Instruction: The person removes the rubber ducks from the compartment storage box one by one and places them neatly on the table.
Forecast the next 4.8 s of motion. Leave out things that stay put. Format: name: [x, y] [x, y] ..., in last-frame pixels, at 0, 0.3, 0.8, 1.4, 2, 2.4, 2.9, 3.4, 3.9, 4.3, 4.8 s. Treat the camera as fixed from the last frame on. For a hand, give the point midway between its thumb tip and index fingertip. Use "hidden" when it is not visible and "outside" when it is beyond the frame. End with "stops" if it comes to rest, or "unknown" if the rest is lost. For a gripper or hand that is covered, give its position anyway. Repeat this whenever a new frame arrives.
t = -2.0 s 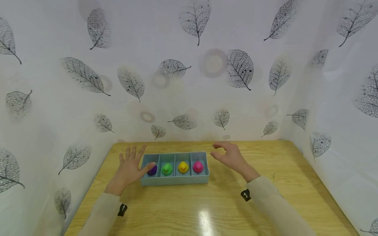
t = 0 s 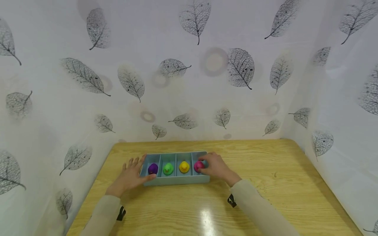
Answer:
pink rubber duck: [198, 167] [198, 167] [198, 167] [198, 166] [199, 165] [198, 159] [202, 156] [210, 154] [218, 154] [222, 157] [223, 159]
right hand: [198, 167] [197, 167] [198, 167] [198, 168] [198, 167] [198, 162] [202, 157] [209, 155] [216, 156] [220, 158] [222, 160]

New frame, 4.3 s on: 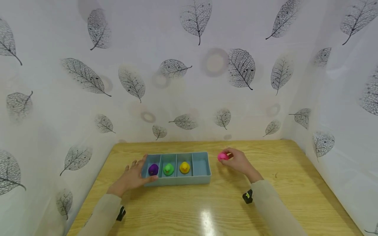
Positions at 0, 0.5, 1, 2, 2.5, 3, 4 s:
right hand: [221, 158] [222, 160] [222, 162] [223, 162] [219, 153] [205, 153] [190, 161]

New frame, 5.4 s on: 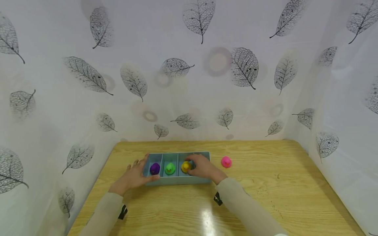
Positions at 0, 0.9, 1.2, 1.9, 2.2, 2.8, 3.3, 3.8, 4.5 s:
yellow rubber duck: [186, 167] [186, 167] [186, 167] [186, 167] [186, 168] [187, 168] [187, 164] [187, 159] [197, 152]
right hand: [186, 167] [184, 167] [185, 168] [184, 168] [184, 169] [184, 168] [185, 165] [186, 160] [195, 154]

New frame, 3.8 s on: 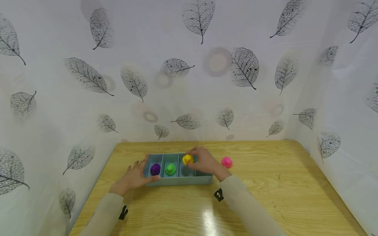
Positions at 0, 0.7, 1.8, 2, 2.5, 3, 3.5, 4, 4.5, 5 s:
yellow rubber duck: [188, 160] [198, 153] [221, 150] [224, 150] [231, 153] [237, 154] [239, 157] [240, 160] stops
right hand: [186, 161] [195, 154] [218, 151] [222, 151] [229, 153] [236, 154] [238, 156] [239, 160] stops

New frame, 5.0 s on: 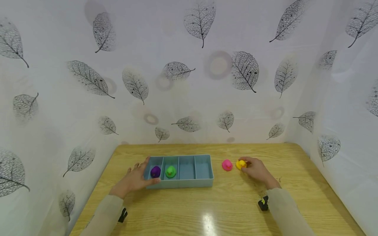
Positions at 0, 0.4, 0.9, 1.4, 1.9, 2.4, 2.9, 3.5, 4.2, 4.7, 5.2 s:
right hand: [240, 165] [240, 165] [238, 160] [225, 155] [209, 155] [195, 160] [184, 163] [176, 166] [171, 171] stops

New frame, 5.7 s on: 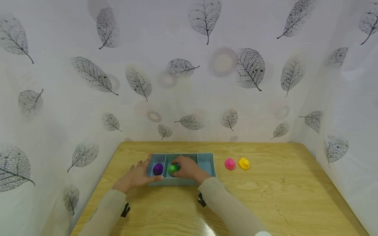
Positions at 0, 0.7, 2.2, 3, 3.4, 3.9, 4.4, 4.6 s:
green rubber duck: [173, 169] [173, 170] [174, 163] [183, 159] [190, 161] [198, 159] [206, 159] [209, 160]
right hand: [171, 171] [171, 170] [173, 164] [180, 161] [187, 162] [195, 160] [204, 160] [208, 160]

